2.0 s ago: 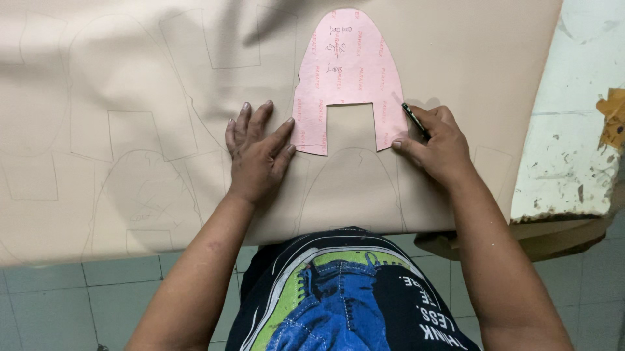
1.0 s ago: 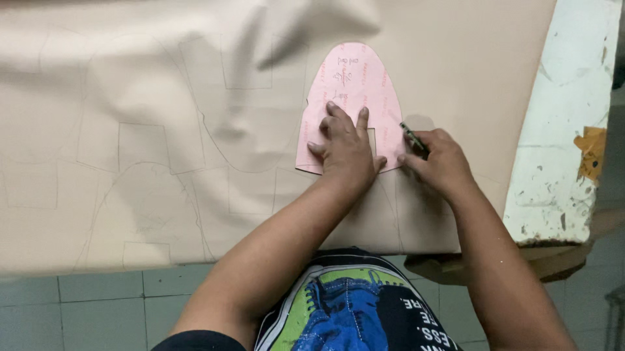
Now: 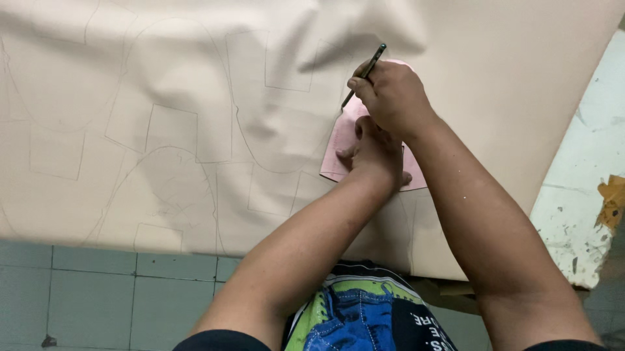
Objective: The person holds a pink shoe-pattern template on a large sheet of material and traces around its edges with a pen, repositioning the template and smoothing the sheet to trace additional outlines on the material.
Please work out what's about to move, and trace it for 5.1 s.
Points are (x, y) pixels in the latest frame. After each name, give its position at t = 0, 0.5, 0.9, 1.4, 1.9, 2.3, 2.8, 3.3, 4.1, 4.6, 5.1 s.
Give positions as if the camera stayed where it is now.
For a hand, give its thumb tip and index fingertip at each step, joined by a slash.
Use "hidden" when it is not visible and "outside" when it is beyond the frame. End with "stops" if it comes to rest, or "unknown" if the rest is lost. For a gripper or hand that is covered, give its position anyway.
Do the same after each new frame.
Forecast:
pink shoe-pattern template: (379, 124) (384, 123) (387, 125) (389, 126) (388, 127) (385, 126) (385, 123) (387, 123) (388, 123) (386, 122) (431, 119)
black pen: (363, 75) (440, 56) (468, 185) (464, 207) (431, 216) (428, 180) (400, 156) (385, 200) (349, 201) (429, 141) (521, 166)
left hand: (404, 179)/(377, 135) (409, 185)/(414, 114) (410, 185)/(416, 116) (409, 185)/(416, 117) (409, 184)/(409, 119) (380, 152)/(400, 121) (351, 132)/(378, 116) (339, 147)/(380, 115) (333, 159)/(379, 115) (343, 159)/(341, 112) (346, 153)/(333, 109)
right hand: (351, 76)/(358, 78) (426, 51)/(426, 53) (456, 181)/(454, 179) (450, 201)/(452, 199) (418, 211)/(422, 207) (416, 176)/(420, 174) (389, 153)/(393, 149) (375, 198)/(375, 193) (336, 199)/(335, 189) (422, 159)/(421, 145) (486, 163)/(484, 156)

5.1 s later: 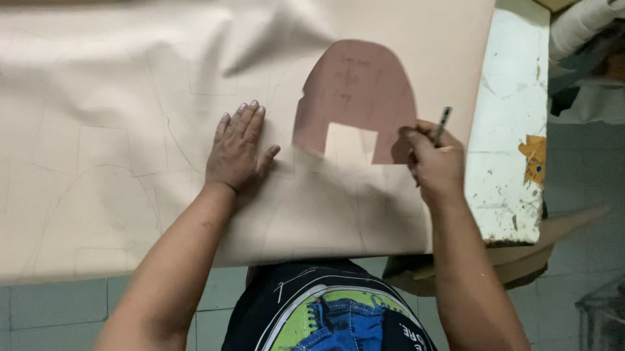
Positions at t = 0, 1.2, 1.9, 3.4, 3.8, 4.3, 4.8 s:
pink shoe-pattern template: (353, 100) (399, 125) stops
black pen: (439, 131) (453, 98) (453, 93) (450, 91) stops
left hand: (281, 146)/(261, 106) (364, 153)/(353, 121) (369, 155)/(351, 120) stops
right hand: (409, 133)/(408, 128) (433, 120)/(444, 115) (434, 118)/(445, 101) (432, 119)/(443, 90) (433, 120)/(444, 90) (430, 120)/(449, 70) (434, 122)/(447, 70)

